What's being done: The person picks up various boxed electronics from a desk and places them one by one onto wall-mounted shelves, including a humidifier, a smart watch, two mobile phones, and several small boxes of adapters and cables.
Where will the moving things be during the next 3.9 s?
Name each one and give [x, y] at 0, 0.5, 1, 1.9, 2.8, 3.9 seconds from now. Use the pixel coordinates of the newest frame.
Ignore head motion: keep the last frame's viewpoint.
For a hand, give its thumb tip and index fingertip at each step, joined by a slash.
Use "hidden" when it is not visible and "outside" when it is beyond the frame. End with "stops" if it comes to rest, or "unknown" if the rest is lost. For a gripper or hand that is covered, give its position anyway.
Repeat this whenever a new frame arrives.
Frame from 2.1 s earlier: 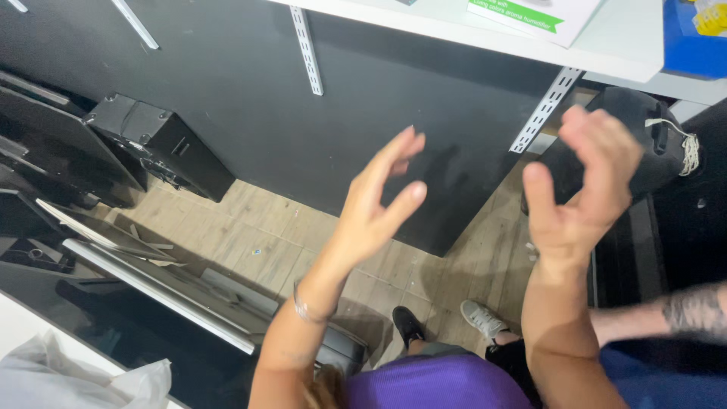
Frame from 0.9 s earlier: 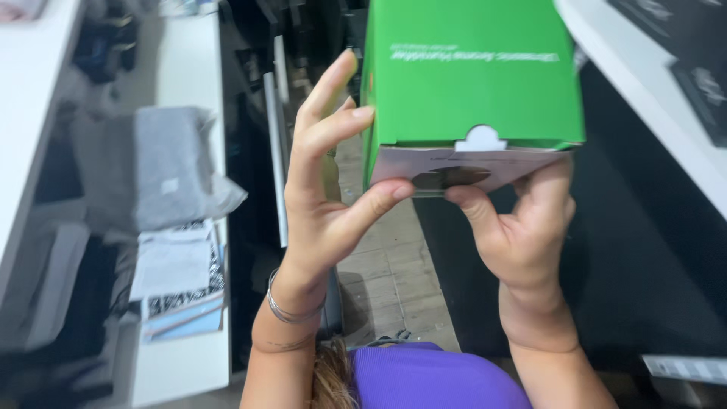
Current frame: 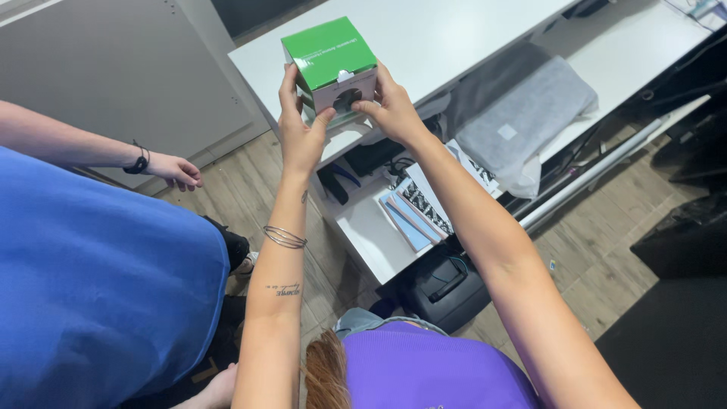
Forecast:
green and white humidifier box: [331, 68] [309, 50] [305, 57] stops
black NOX earbuds box: hidden hidden hidden hidden outside [369, 23]
left hand: [331, 111]/[293, 66] [311, 85]/[270, 45] [706, 209]/[721, 108] unknown
right hand: [355, 104]/[359, 57] [330, 80]/[335, 31] [666, 277]/outside unknown

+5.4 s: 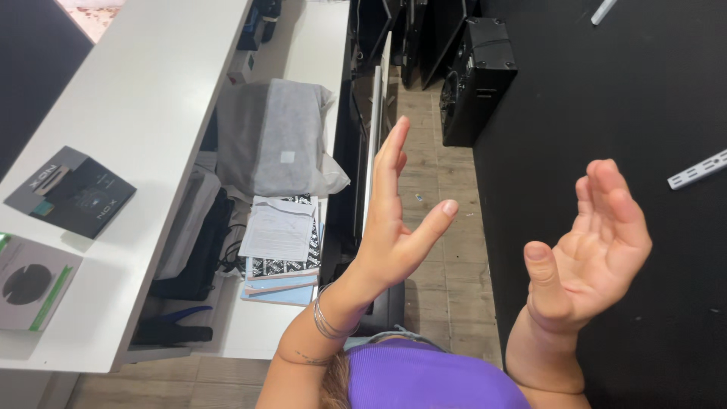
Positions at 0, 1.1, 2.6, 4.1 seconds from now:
left hand: [450, 204]/[403, 126] [648, 225]/[634, 129] [675, 214]/[660, 118] outside
right hand: [532, 244]/[618, 193] [716, 286]/outside outside outside

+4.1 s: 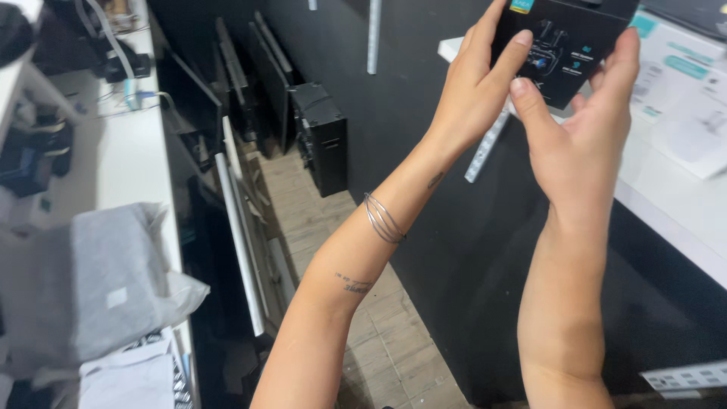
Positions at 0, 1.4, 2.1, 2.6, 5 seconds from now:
black NOX earbuds box: [562, 45] outside outside outside outside
left hand: [522, 37]/outside outside outside [205, 221]/[134, 193] outside
right hand: [521, 84]/[625, 32] outside outside [210, 243]/[226, 166] outside

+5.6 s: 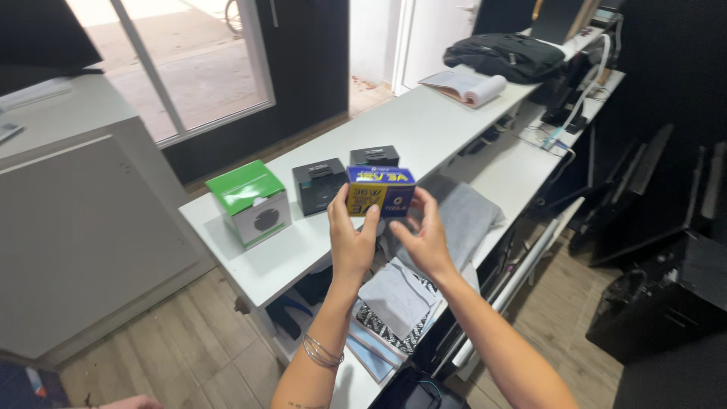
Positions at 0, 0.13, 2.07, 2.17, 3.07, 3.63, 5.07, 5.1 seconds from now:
blue and yellow 12V adapter box: [381, 191] [341, 214] hidden hidden [287, 206] [287, 206] hidden hidden
blue and yellow 12V adapter box: hidden hidden hidden hidden [417, 193] [358, 175] hidden hidden
left hand: [376, 206]/[345, 183] [342, 231]/[311, 215] unknown
right hand: [389, 225]/[415, 187] [351, 245]/[371, 209] unknown

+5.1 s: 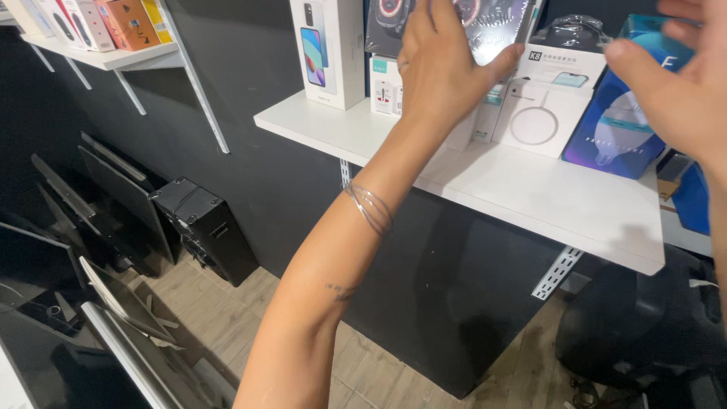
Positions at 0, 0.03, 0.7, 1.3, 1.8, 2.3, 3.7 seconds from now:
black SU 80 smart watch box: [488, 23] [485, 21] [485, 19] [546, 150] [360, 264] [332, 272] [283, 292]
left hand: [519, 52]/outside [519, 51]/outside [514, 47]/outside [484, 282]/[405, 194] [373, 329]/[310, 280] [346, 338]/[297, 289] [317, 352]/[267, 303]
right hand: [616, 52]/outside [605, 41]/outside outside/[558, 23] [547, 212]/[708, 42] [401, 267]/[419, 196] [380, 255]/[381, 210] [355, 266]/[356, 217]

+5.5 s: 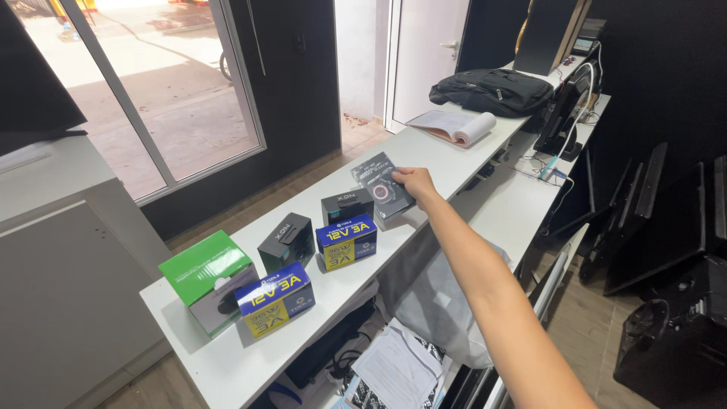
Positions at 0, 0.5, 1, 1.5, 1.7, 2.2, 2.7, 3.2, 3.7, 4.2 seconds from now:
black SU 80 smart watch box: [382, 185] [365, 189] [336, 196] stops
black SU 80 smart watch box: hidden hidden hidden hidden hidden hidden hidden [545, 141] [373, 184] [358, 192]
right hand: [387, 174]/[394, 168] [375, 184]/[387, 176] [723, 401]/outside unknown

